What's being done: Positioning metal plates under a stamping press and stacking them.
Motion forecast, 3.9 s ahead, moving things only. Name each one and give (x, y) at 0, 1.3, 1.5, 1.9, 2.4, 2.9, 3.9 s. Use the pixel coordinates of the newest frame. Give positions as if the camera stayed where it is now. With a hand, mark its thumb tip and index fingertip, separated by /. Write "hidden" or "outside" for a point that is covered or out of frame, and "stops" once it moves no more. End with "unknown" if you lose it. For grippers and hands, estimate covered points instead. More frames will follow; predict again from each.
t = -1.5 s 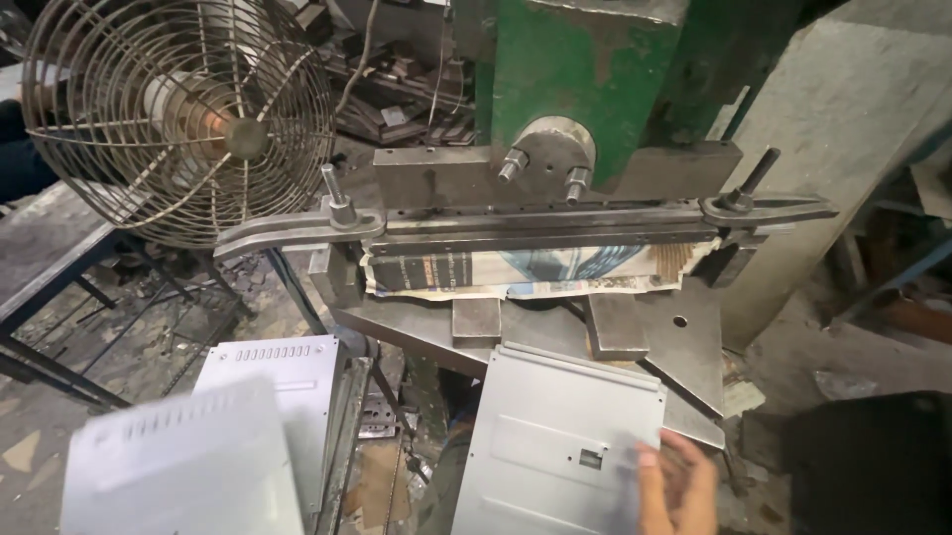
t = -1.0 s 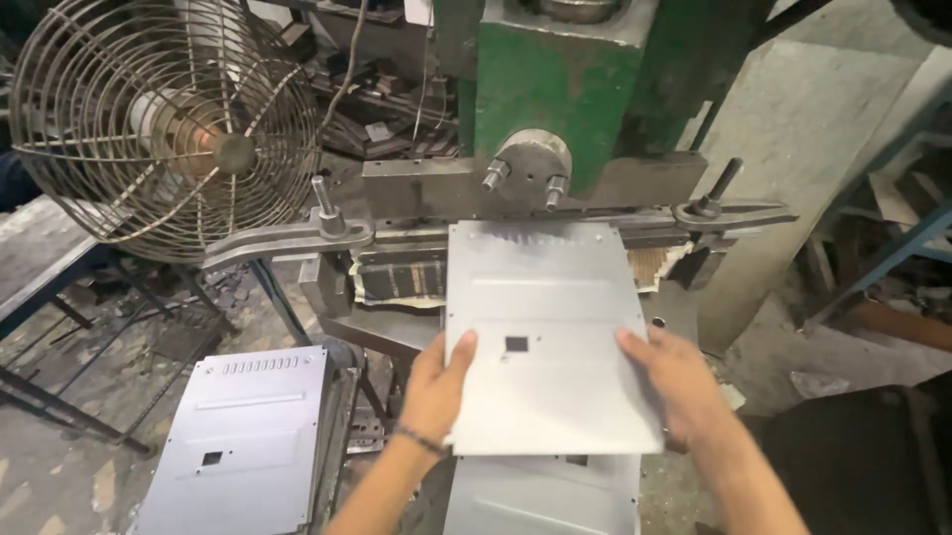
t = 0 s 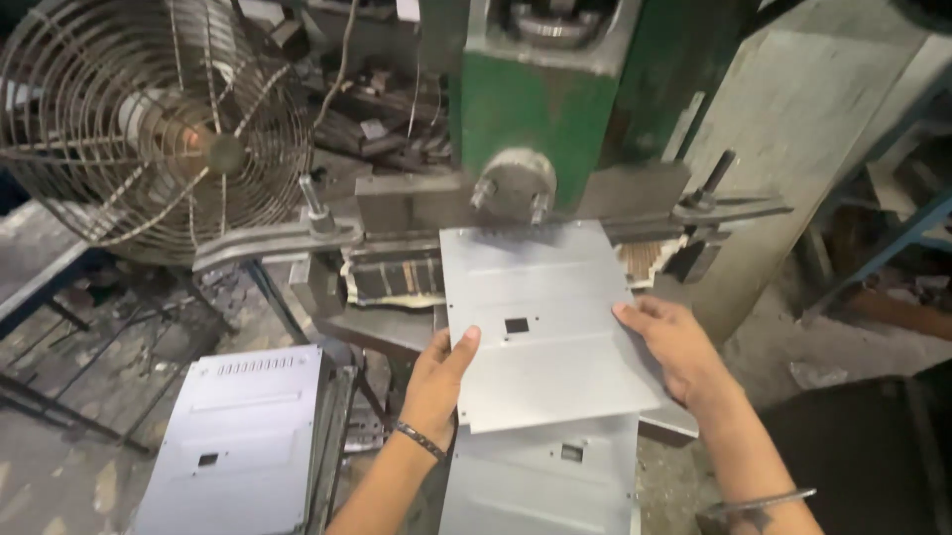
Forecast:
grey vented metal plate: (544, 317) (545, 309) (549, 310) (550, 309) (545, 313) (539, 377) (539, 463)
left hand: (475, 350)/(480, 343) (480, 310)/(489, 312) (484, 305)/(496, 309) (483, 306)/(496, 310) (480, 308)/(493, 311) (470, 415)/(453, 364) (489, 441)/(471, 455)
right hand: (618, 312)/(608, 317) (628, 316)/(623, 324) (627, 313)/(623, 320) (626, 311)/(623, 321) (624, 314)/(622, 324) (625, 424)/(649, 405) (614, 469)/(610, 479)

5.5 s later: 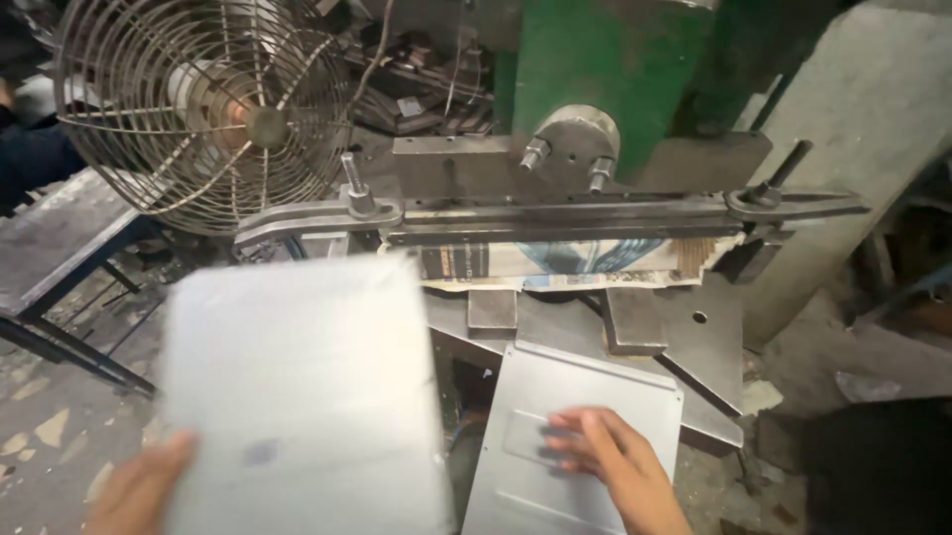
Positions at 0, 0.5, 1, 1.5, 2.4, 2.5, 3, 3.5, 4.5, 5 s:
grey vented metal plate: hidden (611, 315) (606, 311) (598, 325) (607, 308) (609, 305) (610, 301) (623, 299) (599, 451) (599, 451)
grey vented metal plate: hidden (277, 419) (277, 419) (277, 419) (277, 419) (277, 419) (277, 419) (277, 419) (277, 419) (315, 423)
right hand: (601, 415)/(569, 418) (686, 314)/(686, 331) (680, 313)/(679, 328) (671, 348)/(659, 360) (665, 312)/(651, 319) (665, 300)/(653, 310) (664, 296)/(654, 305) (669, 298)/(653, 306) (689, 490)/(725, 485) (704, 490)/(720, 482)

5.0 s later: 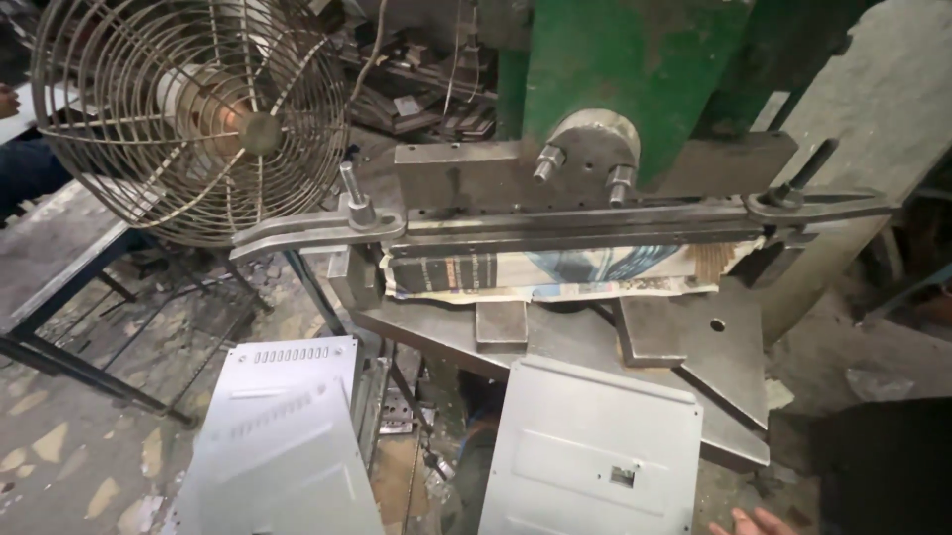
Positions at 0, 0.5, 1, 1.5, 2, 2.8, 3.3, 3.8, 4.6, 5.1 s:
grey vented metal plate: (311, 439) (339, 438) (627, 325) (635, 325) (654, 334) hidden (689, 345) (666, 318) (693, 328) hidden
right hand: (710, 493)/(726, 484) (641, 438)/(615, 429) (690, 316)/(693, 326) (676, 316)/(682, 329) (677, 317)/(678, 322) (623, 443)/(666, 378) (674, 316)/(661, 325) (685, 306)/(682, 313) (665, 310)/(657, 319) (678, 410)/(672, 396)

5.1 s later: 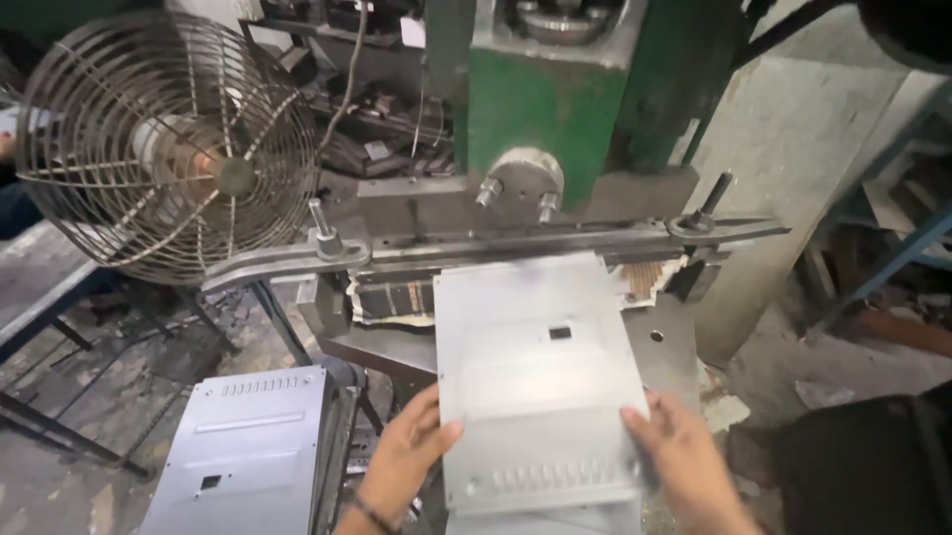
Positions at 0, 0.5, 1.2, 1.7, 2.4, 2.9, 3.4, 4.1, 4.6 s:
grey vented metal plate: (535, 374) (558, 459) (507, 470) stops
grey vented metal plate: (242, 461) (242, 461) (238, 460) (297, 439) (493, 372) (545, 325) (542, 325) (518, 386) (489, 426)
left hand: (458, 426)/(455, 386) (485, 482)/(453, 444) (202, 407)/(170, 414) unknown
right hand: (624, 415)/(620, 404) (591, 503)/(622, 484) (701, 494)/(717, 490) (667, 486)/(677, 475) (598, 367)/(573, 379) (616, 319)/(616, 324) (609, 319)/(601, 327) (610, 417)/(619, 429) (560, 471)/(573, 449)

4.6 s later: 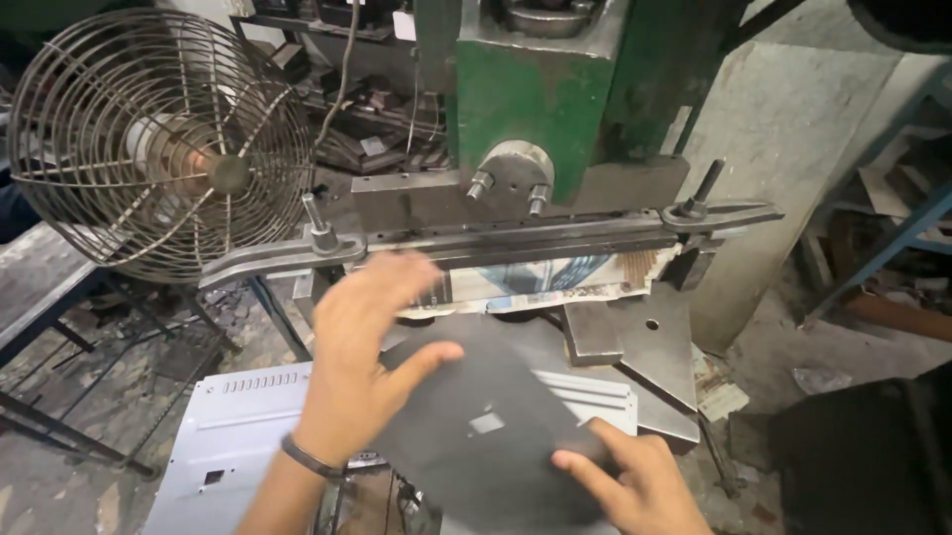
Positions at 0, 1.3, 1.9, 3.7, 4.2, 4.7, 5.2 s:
grey vented metal plate: (491, 424) (535, 310) (530, 439) (516, 447) stops
grey vented metal plate: (231, 453) (231, 453) (231, 453) (231, 453) (366, 397) (465, 356) (540, 324)
left hand: (461, 354)/(439, 295) (467, 344)/(483, 342) (455, 454)/(426, 419) (229, 360)/(220, 368) unknown
right hand: (562, 469)/(576, 448) (606, 312)/(597, 314) (634, 474)/(683, 458) (696, 496)/(727, 499) unknown

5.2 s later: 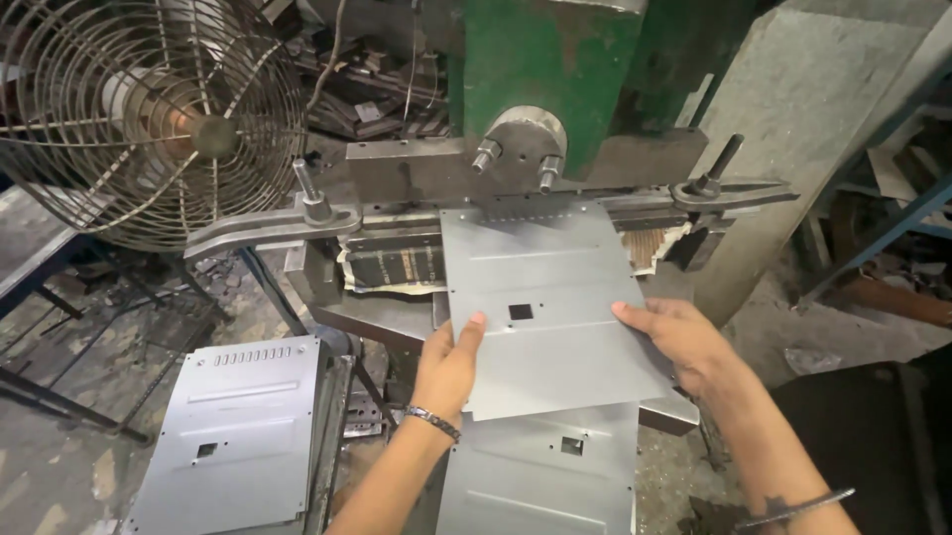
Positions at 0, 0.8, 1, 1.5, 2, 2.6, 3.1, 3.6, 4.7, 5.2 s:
grey vented metal plate: (549, 302) (545, 306) (540, 312) (527, 390) (557, 342) (549, 298) (549, 299) (551, 298) (543, 460) (543, 460)
left hand: (478, 317)/(491, 316) (477, 329)/(491, 329) (472, 400)/(474, 373) (459, 349)/(480, 326) (453, 336)/(476, 343) (456, 290)/(468, 295) (457, 290)/(470, 293) (457, 298)/(464, 293) (250, 333)/(242, 335) unknown
right hand: (617, 307)/(610, 317) (615, 313)/(610, 322) (621, 340)/(617, 352) (592, 408)/(635, 347) (633, 352)/(623, 347) (610, 284)/(603, 294) (610, 282)/(604, 295) (633, 288)/(629, 290) (644, 484)/(688, 469) (724, 486)/(758, 480)

